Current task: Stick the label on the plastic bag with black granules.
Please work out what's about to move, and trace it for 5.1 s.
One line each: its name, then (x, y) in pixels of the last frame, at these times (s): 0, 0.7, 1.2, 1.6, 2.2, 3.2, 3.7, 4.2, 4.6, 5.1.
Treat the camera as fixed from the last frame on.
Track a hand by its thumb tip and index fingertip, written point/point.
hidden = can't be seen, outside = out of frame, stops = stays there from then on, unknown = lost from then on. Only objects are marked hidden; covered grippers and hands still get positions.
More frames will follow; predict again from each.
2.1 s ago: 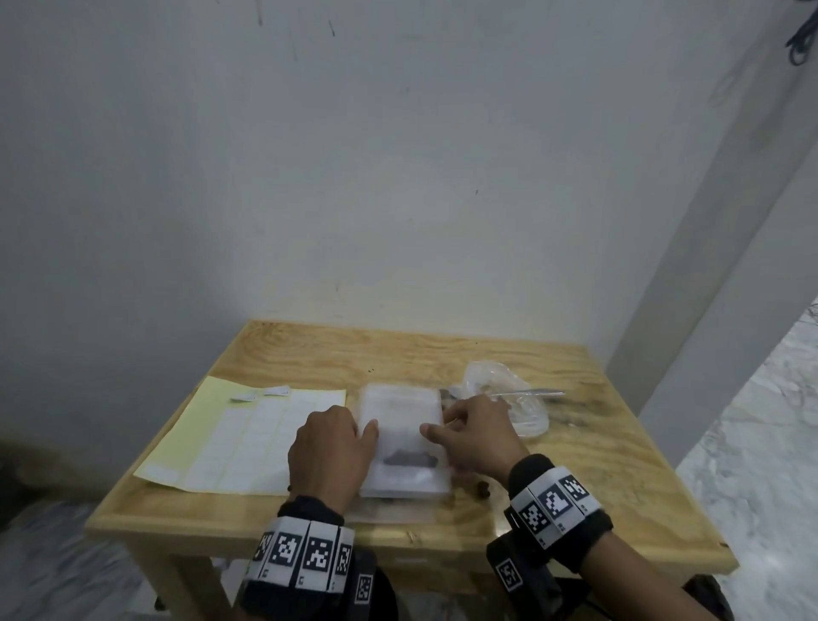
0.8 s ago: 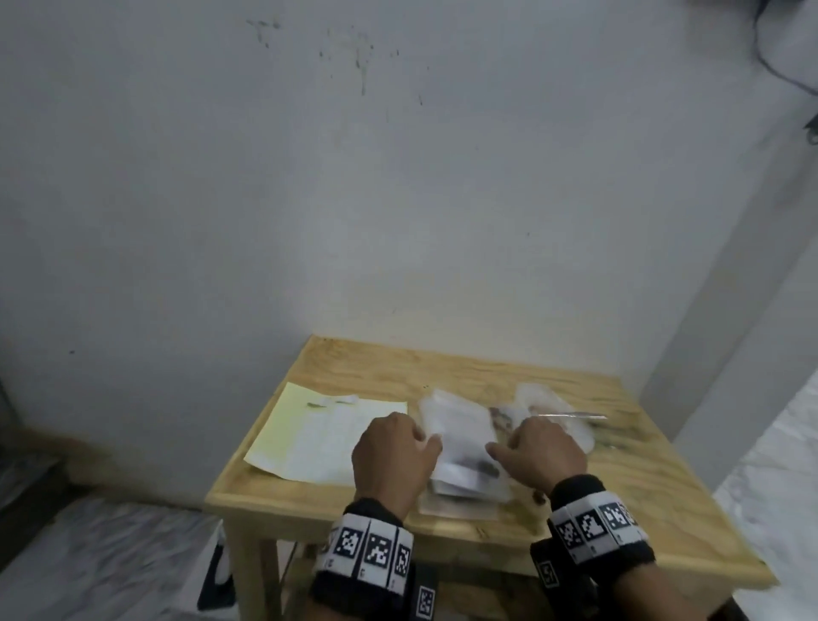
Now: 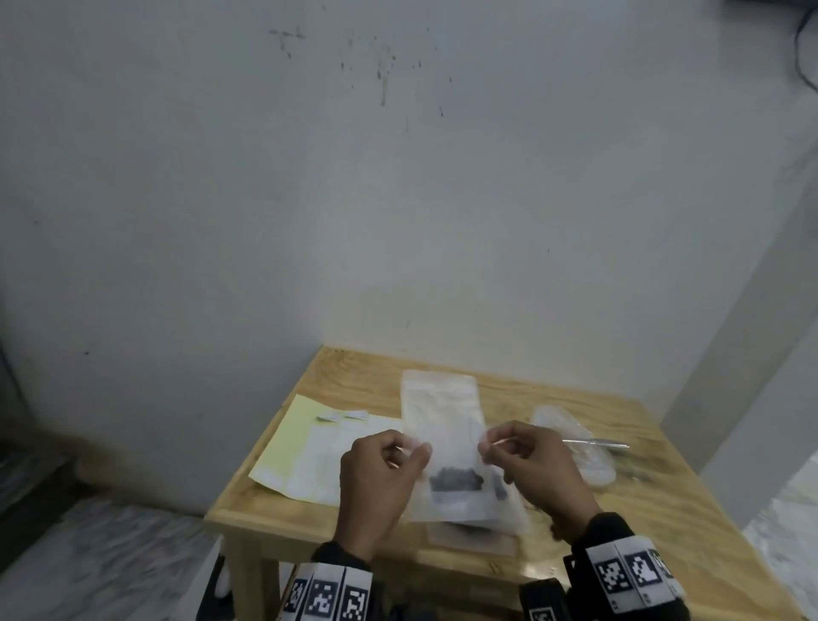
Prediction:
frosted zip bag with black granules: (447, 448) (250, 462) (249, 458) (252, 457) (340, 445) (447, 475) (452, 474) (444, 478) (431, 468) (391, 441)
small white label: (330, 416) (330, 416) (333, 416) (338, 416) (346, 416) (447, 451) (449, 455) (437, 458) (428, 449) (391, 417)
left hand: (428, 442)/(422, 451) (231, 450)/(232, 454) (231, 449)/(230, 451) (237, 449)/(243, 452) (327, 427)/(339, 416) (440, 442)/(460, 450) (435, 450)/(443, 472) (428, 452)/(434, 477) (414, 442)/(423, 467) (373, 413)/(382, 434)
right hand: (483, 444)/(484, 446) (346, 415)/(339, 415) (332, 409)/(342, 410) (324, 404)/(344, 399) (359, 414)/(365, 421) (460, 452)/(492, 401) (466, 455)/(468, 464) (456, 453)/(456, 461) (453, 450)/(448, 451) (427, 426)/(423, 433)

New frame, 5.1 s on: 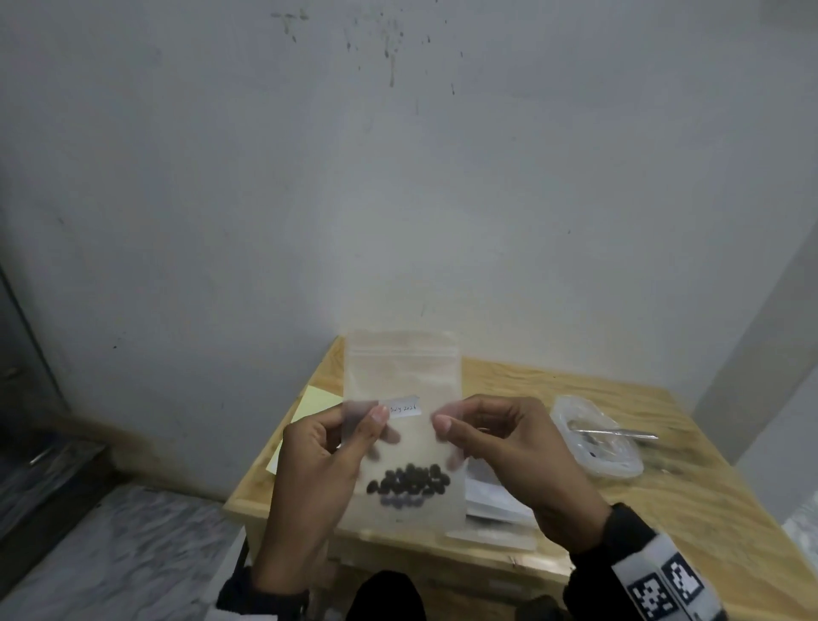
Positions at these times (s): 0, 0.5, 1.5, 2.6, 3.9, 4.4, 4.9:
frosted zip bag with black granules: (404, 433) (375, 347) (363, 364) stops
frosted zip bag with black granules: hidden (489, 461) (489, 461) (506, 442) (278, 449) (280, 458) (339, 459)
small white label: (404, 408) (376, 336) (367, 355) stops
small white label: hidden (402, 494) (402, 494) (402, 494) (402, 494) (408, 496) (431, 421)
left hand: (385, 405)/(395, 426) (324, 417)/(316, 399) (314, 449)/(299, 411) (485, 445)/(471, 430) (262, 459)/(259, 458) (268, 467)/(268, 468) (330, 468)/(327, 459)
right hand: (441, 418)/(436, 425) (390, 339)/(397, 343) (404, 328)/(421, 336) (539, 444)/(546, 456) (408, 449)/(405, 451) (408, 493)/(419, 486) (437, 430)/(445, 434)

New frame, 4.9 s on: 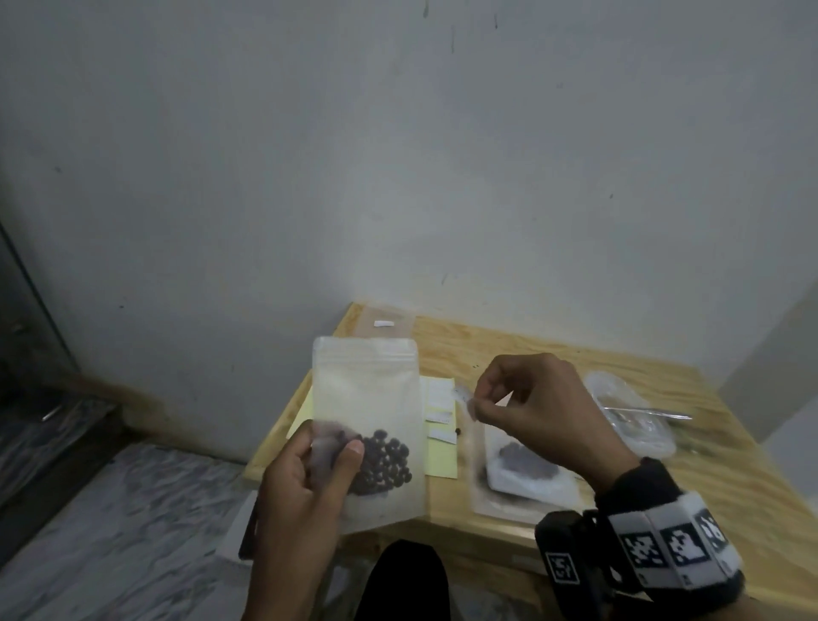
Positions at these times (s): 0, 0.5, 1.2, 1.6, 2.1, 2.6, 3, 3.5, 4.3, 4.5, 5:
frosted zip bag with black granules: (368, 433) (492, 452) (595, 478) (583, 480) (553, 473) (472, 408) (440, 328) (448, 339) (455, 340) stops
frosted zip bag with black granules: (527, 458) (527, 458) (527, 458) (527, 458) (527, 458) (527, 458) (527, 458) (527, 458) (527, 458) (527, 458) (542, 419)
small white label: (465, 396) (490, 429) (579, 463) (567, 457) (541, 457) (470, 388) (438, 311) (447, 328) (443, 334) stops
left hand: (360, 442)/(355, 432) (490, 455)/(476, 425) (584, 462)/(591, 465) (575, 460)/(579, 473) (537, 453)/(547, 463) (462, 386)/(466, 392) (354, 410)/(332, 390) (333, 446)/(305, 415) (507, 434)/(480, 433) (519, 441)/(489, 446) (521, 430)/(510, 426)
right hand: (472, 405)/(481, 410) (503, 429)/(512, 436) (613, 466)/(606, 439) (593, 452)/(596, 469) (578, 458)/(564, 462) (512, 394)/(507, 400) (457, 310)/(463, 318) (461, 327)/(475, 332) (576, 437)/(605, 464) (564, 447)/(593, 479) (580, 432)/(591, 439)

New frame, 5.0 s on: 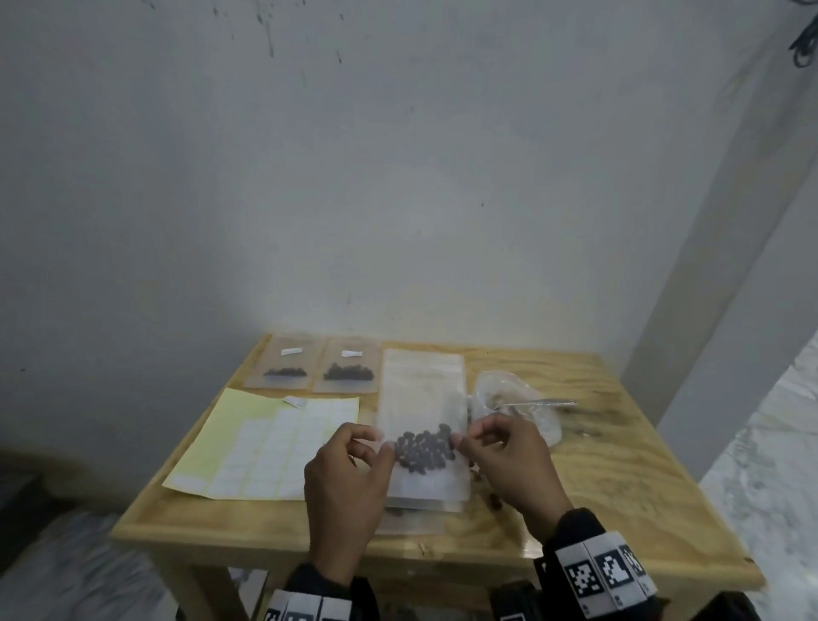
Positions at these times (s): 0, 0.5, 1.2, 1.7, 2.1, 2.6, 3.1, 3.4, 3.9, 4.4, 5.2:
frosted zip bag with black granules: (423, 426) (297, 428) (161, 470) (218, 472) (291, 482) (344, 491) (370, 481) (369, 479) (355, 487) (301, 395) (294, 354)
small white label: hidden hidden (330, 459) (272, 427) (272, 478) (335, 480) (365, 473) (366, 471) (355, 477) (305, 381) (300, 343)
left hand: (394, 442)/(382, 439) (281, 438)/(283, 428) (153, 481)/(139, 474) (211, 475)/(210, 462) (276, 496)/(279, 475) (333, 484)/(351, 470) (362, 477)/(367, 478) (357, 466)/(364, 466) (339, 475)/(348, 477) (269, 422)/(273, 396) (236, 497)/(216, 485)
right hand: (454, 435)/(466, 440) (378, 393)/(373, 395) (344, 455)/(348, 450) (286, 435)/(294, 437) (286, 473)/(292, 475) (355, 473)/(420, 390) (382, 463)/(393, 476) (381, 463)/(389, 474) (379, 474)/(378, 481) (338, 375)/(340, 385) (310, 344)/(321, 350)

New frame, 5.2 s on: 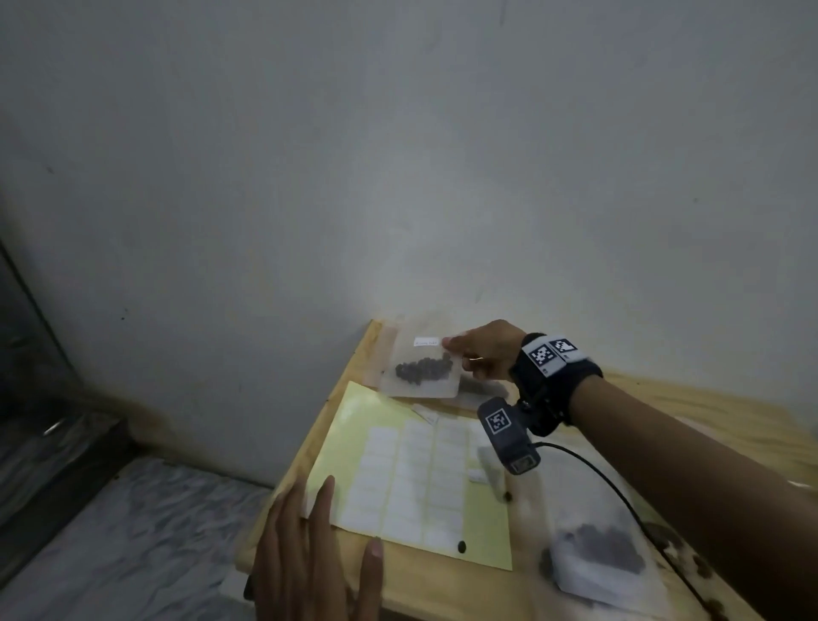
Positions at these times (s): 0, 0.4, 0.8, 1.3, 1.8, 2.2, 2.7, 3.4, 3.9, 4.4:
frosted zip bag with black granules: (426, 357) (403, 357) stops
frosted zip bag with black granules: (594, 531) (594, 531) (594, 531) (594, 531) (605, 504) (610, 491) (383, 495) (400, 495) (542, 526) (661, 582)
small white label: (427, 342) (402, 345) stops
small white label: (478, 476) (478, 476) (478, 476) (478, 476) (478, 476) (478, 476) (478, 476) (497, 459) (603, 578) outside
left hand: (379, 538)/(341, 506) (373, 536)/(338, 502) (409, 541)/(371, 474) (596, 526)/(553, 508) (600, 523)/(580, 508) (627, 525)/(613, 516) (382, 537)/(379, 529) (408, 531)/(388, 519) (556, 569)/(521, 518) outside/(677, 573)
right hand: (441, 346)/(450, 354) (430, 344)/(444, 347) (515, 350)/(517, 355) (664, 539)/(673, 567) (667, 534)/(677, 548) (714, 536)/(709, 545) (518, 452)/(509, 446) (510, 456)/(514, 464) (619, 573)/(642, 585) outside

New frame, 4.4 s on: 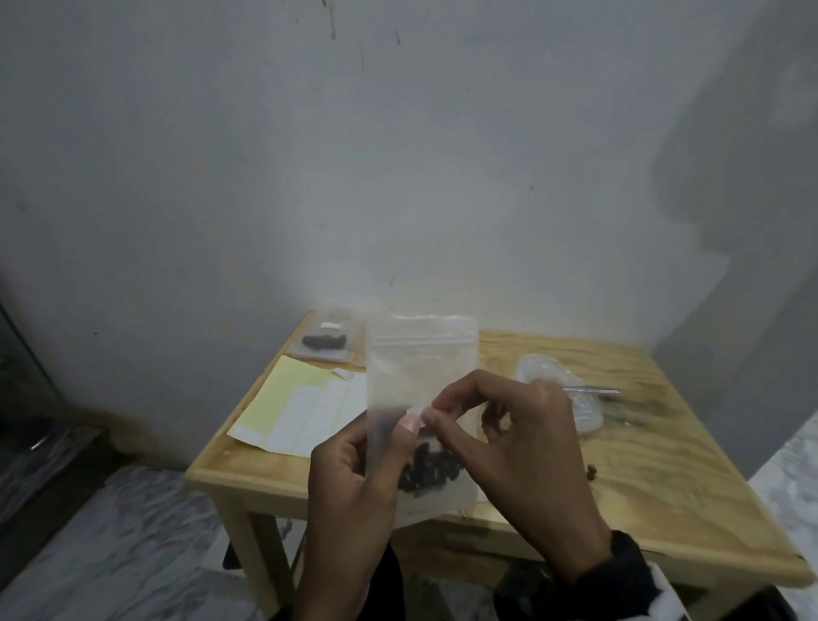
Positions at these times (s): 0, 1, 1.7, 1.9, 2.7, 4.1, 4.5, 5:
frosted zip bag with black granules: (422, 419) (402, 422) (360, 369) (373, 325) (390, 338) (388, 327) stops
frosted zip bag with black granules: (441, 461) (441, 461) (441, 461) (441, 461) (441, 461) (448, 423) (361, 387) (241, 405)
small white label: (415, 417) (396, 426) (359, 363) (372, 314) (387, 329) stops
left hand: (415, 415)/(422, 408) (387, 427)/(397, 429) (331, 379)/(339, 376) (304, 396)/(298, 381) (270, 452)/(251, 435) (423, 420)/(406, 418) (335, 392)/(311, 395) (220, 416)/(194, 418)
right hand: (422, 413)/(438, 419) (413, 417)/(424, 437) (385, 361)/(384, 366) (385, 313)/(391, 320) (401, 322)/(421, 327) (487, 434)/(491, 439) (425, 379)/(421, 382) (339, 375)/(343, 365)

